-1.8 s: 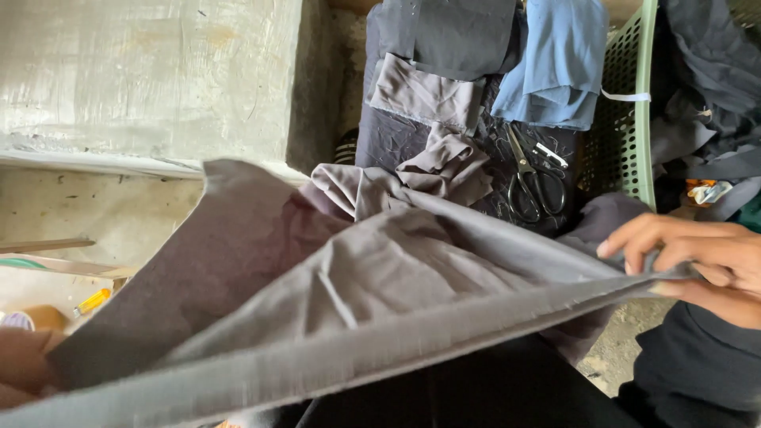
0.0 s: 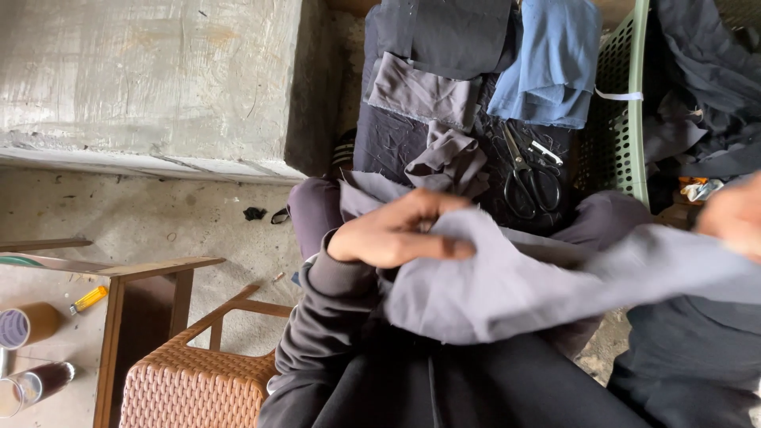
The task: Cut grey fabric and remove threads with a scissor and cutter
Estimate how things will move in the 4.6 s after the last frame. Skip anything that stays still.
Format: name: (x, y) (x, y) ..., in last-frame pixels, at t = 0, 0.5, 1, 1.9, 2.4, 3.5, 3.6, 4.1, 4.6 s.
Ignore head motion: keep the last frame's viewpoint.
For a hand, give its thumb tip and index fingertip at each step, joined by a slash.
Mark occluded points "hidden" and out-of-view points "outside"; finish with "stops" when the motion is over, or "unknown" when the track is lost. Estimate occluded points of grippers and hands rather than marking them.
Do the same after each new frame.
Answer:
large grey fabric piece: (511, 276) (482, 254) (467, 239) (457, 244) (457, 243) (417, 219) (416, 222) (464, 273) (460, 246)
left hand: (468, 260)/(465, 261) (523, 224)/(511, 229) (503, 202)/(460, 209) (514, 203)/(502, 174) (512, 203)/(471, 171) (480, 203)/(488, 222) (482, 206)/(491, 224) (520, 228)/(513, 223) (518, 212)/(521, 203)

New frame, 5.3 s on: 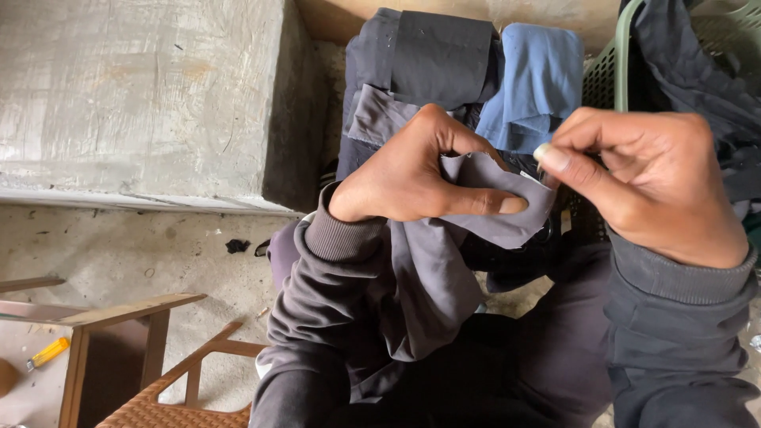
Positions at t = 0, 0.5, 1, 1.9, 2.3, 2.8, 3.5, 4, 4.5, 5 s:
left hand: (522, 210)/(515, 202) (512, 217)/(515, 203) (511, 216)/(514, 208) (514, 219)/(500, 211) (515, 214)/(495, 212) (512, 186)/(491, 194) (522, 198)/(522, 195) (525, 210)/(495, 207) (522, 199)/(512, 188) (520, 207)/(516, 189)
right hand: (541, 158)/(544, 176) (564, 170)/(546, 154) (521, 194)/(524, 190) (579, 127)/(577, 136) (554, 195)/(538, 160) (563, 187)/(551, 173) (543, 160)/(553, 166) (573, 127)/(575, 144) (668, 84)/(656, 96) (582, 133)/(583, 129)

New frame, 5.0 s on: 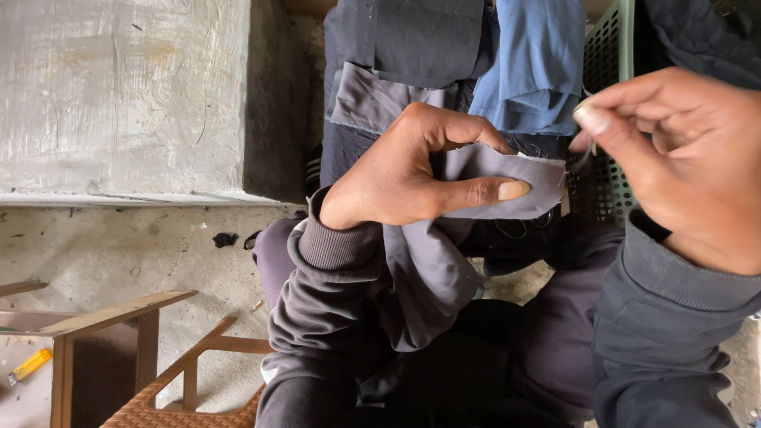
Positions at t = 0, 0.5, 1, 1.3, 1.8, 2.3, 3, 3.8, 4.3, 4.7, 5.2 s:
large grey fabric piece: (435, 240) (437, 240) (439, 241) (440, 239) (443, 238) (454, 241) (456, 249) (457, 246) (458, 246) (459, 246) (454, 244)
left hand: (519, 197)/(514, 178) (519, 199)/(523, 181) (522, 202)/(514, 193) (506, 201)/(500, 185) (512, 169)/(445, 176) (550, 186)/(483, 162) (557, 204)/(497, 171) (561, 205)/(503, 159) (560, 207)/(498, 156) (561, 208)/(502, 155) (559, 198)/(504, 145)
right hand: (582, 112)/(583, 109) (559, 228)/(551, 177) (556, 207)/(557, 152) (586, 207)/(575, 142) (581, 205)/(573, 141) (589, 199)/(583, 124) (545, 148)/(561, 156) (560, 112)/(573, 122) (586, 153)/(561, 123) (557, 140)/(569, 146) (568, 108)/(578, 127)

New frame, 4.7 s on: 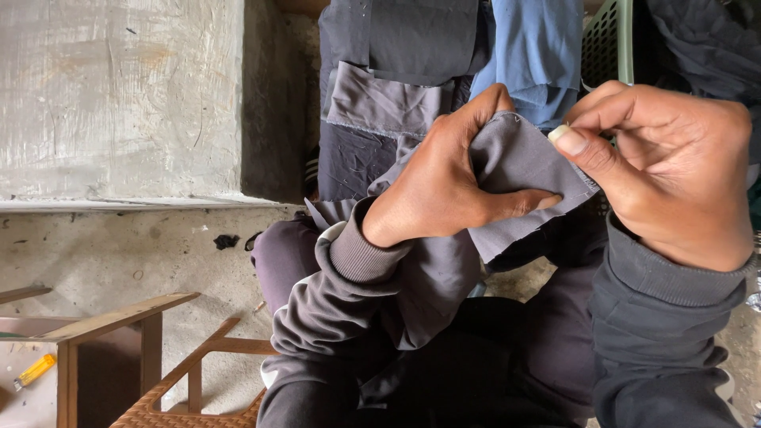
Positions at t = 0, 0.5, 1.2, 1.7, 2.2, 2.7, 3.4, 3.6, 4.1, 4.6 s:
large grey fabric piece: (454, 244) (449, 241) (447, 239) (444, 235) (444, 239) (442, 237) (444, 232) (448, 226) (457, 237) (452, 233)
left hand: (555, 204)/(495, 150) (553, 193)/(496, 140) (548, 186)/(487, 128) (545, 178)/(480, 125) (547, 190)/(487, 127) (537, 187)/(473, 126) (535, 174)/(470, 121) (535, 140)/(465, 118) (541, 129)/(458, 130) (516, 101)/(446, 128)
right hand: (552, 134)/(564, 140) (562, 101)/(572, 120) (601, 76)/(608, 101) (643, 63)/(635, 86) (674, 54)/(665, 70) (648, 116)/(581, 83) (562, 126)/(572, 132) (571, 110)/(580, 116) (554, 124)/(567, 137) (564, 103)/(574, 134)

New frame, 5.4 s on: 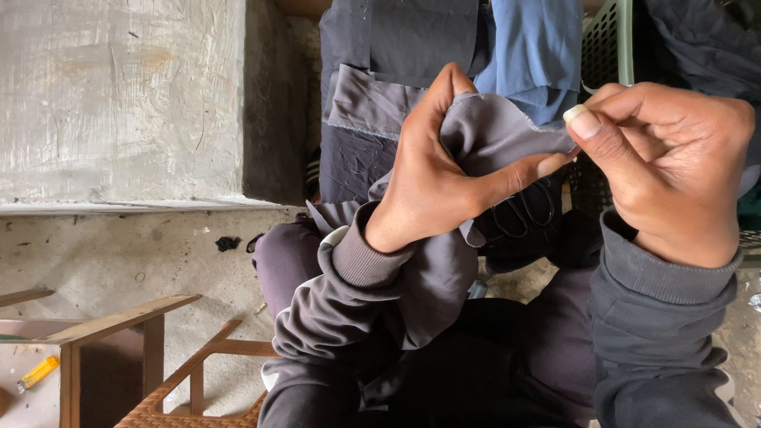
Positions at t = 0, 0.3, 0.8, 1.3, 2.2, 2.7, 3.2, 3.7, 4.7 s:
large grey fabric piece: (446, 241) (440, 235) (449, 223) (454, 233) (466, 229) (466, 231) (467, 230) (470, 232) (474, 235)
left hand: (550, 164)/(469, 130) (537, 165)/(456, 124) (533, 154)/(448, 113) (548, 150)/(463, 122) (540, 123)/(451, 127) (541, 123)/(447, 132) (544, 126)/(452, 132) (538, 117)/(447, 132) (535, 119)/(447, 139)
right hand: (567, 107)/(570, 128) (622, 85)/(630, 115) (568, 193)/(551, 159) (588, 119)/(589, 118) (574, 140)/(568, 138) (587, 126)/(580, 134) (596, 105)/(592, 115) (610, 99)/(597, 110) (597, 107)/(589, 109)

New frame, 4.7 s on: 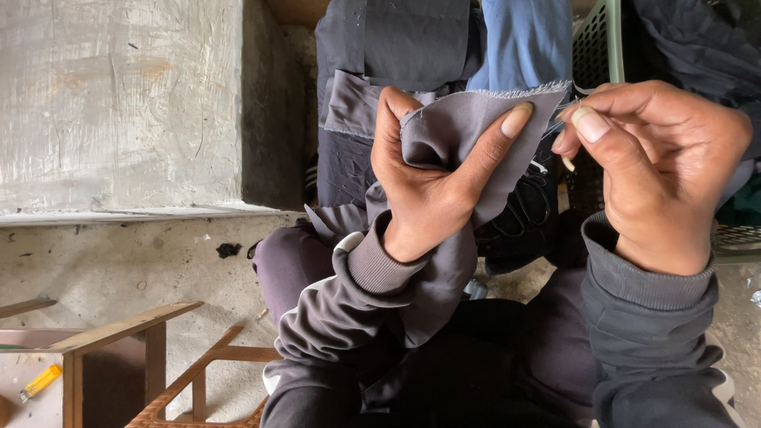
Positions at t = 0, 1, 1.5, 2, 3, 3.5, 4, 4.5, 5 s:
large grey fabric piece: (460, 234) (453, 229) (452, 226) (451, 218) (446, 216) (444, 235) stops
left hand: (514, 121)/(431, 142) (489, 100)/(407, 134) (480, 94)/(400, 133) (464, 86)/(389, 128) (459, 79)/(388, 105) (505, 183)/(514, 129) (527, 162)/(518, 156) (524, 162)/(520, 161) (530, 167)/(526, 167)
right hand: (580, 108)/(572, 111) (546, 141)/(540, 124) (511, 192)/(512, 182) (531, 169)/(533, 169) (499, 154)/(503, 157) (538, 119)/(543, 127) (556, 111)/(560, 125) (570, 104)/(571, 123) (615, 88)/(604, 98)

